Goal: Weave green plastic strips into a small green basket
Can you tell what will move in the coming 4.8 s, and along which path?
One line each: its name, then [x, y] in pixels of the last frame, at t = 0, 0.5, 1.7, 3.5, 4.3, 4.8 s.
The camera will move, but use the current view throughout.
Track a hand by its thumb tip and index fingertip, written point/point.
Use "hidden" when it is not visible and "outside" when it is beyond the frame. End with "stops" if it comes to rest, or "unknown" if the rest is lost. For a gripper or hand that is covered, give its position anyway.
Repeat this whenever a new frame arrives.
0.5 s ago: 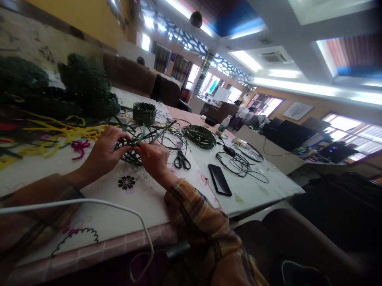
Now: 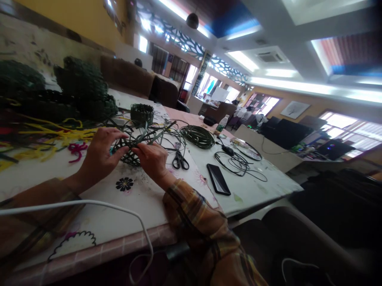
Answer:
left hand: [128, 146]/[129, 138] [131, 145]/[131, 148] [130, 147]/[126, 152] unknown
right hand: [132, 147]/[138, 152] [125, 151]/[127, 151] [144, 153]/[138, 158] [138, 151]/[137, 151] [142, 145]/[144, 148] [141, 149]/[144, 139]

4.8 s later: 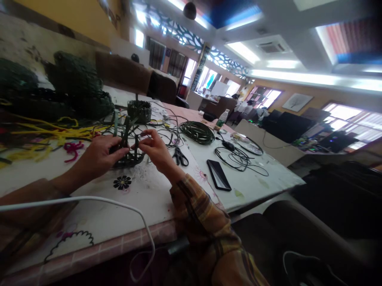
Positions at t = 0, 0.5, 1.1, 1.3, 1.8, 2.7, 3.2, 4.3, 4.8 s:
partly woven green basket: [129, 153] [128, 154] [125, 154] [122, 155] [119, 154] [123, 153] [122, 154] [122, 152] [121, 150]
left hand: [129, 148]/[124, 152] [127, 147]/[125, 149] [126, 146]/[123, 151] [123, 143]/[120, 150] [120, 141]/[117, 143] [123, 145]/[124, 141] [123, 145]/[124, 143] [126, 149]/[125, 148] [124, 149]/[119, 136]
right hand: [137, 146]/[140, 136] [137, 139]/[140, 145] [134, 145]/[135, 151] [126, 152]/[136, 157] [121, 154]/[126, 152] [127, 148]/[128, 146] [126, 150]/[126, 146] [125, 152]/[127, 151] [129, 151]/[131, 150]

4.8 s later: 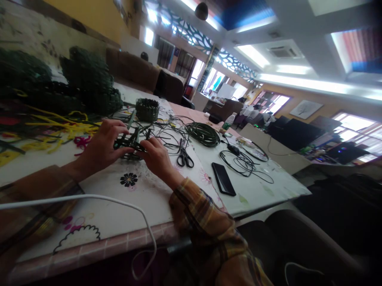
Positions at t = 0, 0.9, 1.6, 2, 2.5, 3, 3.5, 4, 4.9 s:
left hand: [134, 147]/[129, 133] [132, 144]/[128, 138] [129, 141]/[126, 129] [135, 145]/[136, 137] [133, 143]/[134, 139] [128, 142]/[131, 134] [131, 141]/[135, 134] [136, 144]/[138, 136] [131, 141]/[127, 134]
right hand: [137, 149]/[139, 147] [138, 147]/[139, 144] [140, 145]/[141, 141] [134, 150]/[135, 149] [148, 141]/[145, 143] [149, 140]/[146, 144] [145, 143]/[141, 146] [146, 143]/[146, 150] [140, 145]/[141, 152]

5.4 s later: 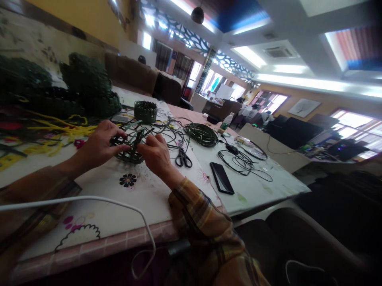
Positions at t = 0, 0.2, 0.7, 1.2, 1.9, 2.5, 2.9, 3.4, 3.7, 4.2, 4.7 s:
left hand: [129, 143]/[126, 137] [129, 144]/[126, 139] [129, 143]/[124, 142] [126, 137]/[122, 138] [124, 136]/[122, 139] [117, 133]/[112, 131] [125, 137]/[121, 139] [123, 136]/[119, 129] [128, 143]/[134, 144] [132, 144]/[132, 143] [131, 143]/[128, 140]
right hand: [138, 146]/[139, 152] [137, 147]/[138, 153] [131, 153]/[139, 153] [132, 152]/[138, 152] [134, 152]/[137, 150] [133, 150]/[138, 150] [134, 150]/[139, 150] [134, 150]/[139, 150] [133, 150]/[138, 150] [140, 144]/[140, 148] [139, 145]/[142, 150]

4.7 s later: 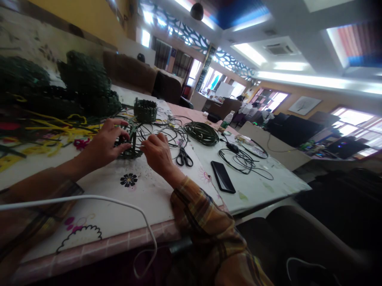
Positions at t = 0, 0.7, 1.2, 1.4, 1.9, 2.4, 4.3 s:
long thin green plastic strip: [150, 132] [149, 135] [150, 137] [150, 136] [149, 137] [149, 136] [150, 141]
right hand: [140, 145]/[143, 150] [145, 144]/[144, 151] [145, 144]/[143, 145] [145, 143]/[145, 145] [142, 146]/[139, 141] [141, 146]/[138, 140] [142, 148]/[147, 153]

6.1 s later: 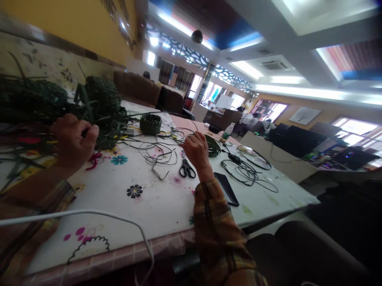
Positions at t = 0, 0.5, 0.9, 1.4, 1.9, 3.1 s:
partly woven green basket: hidden hidden hidden [124, 151] [131, 159] [134, 159]
long thin green plastic strip: [170, 136] [172, 135] [172, 138] [153, 197] stops
right hand: [177, 143]/[185, 146] [191, 136]/[195, 138] [186, 144]/[181, 137] [129, 154]/[132, 161] [139, 154]/[138, 154] [144, 152]/[146, 151]

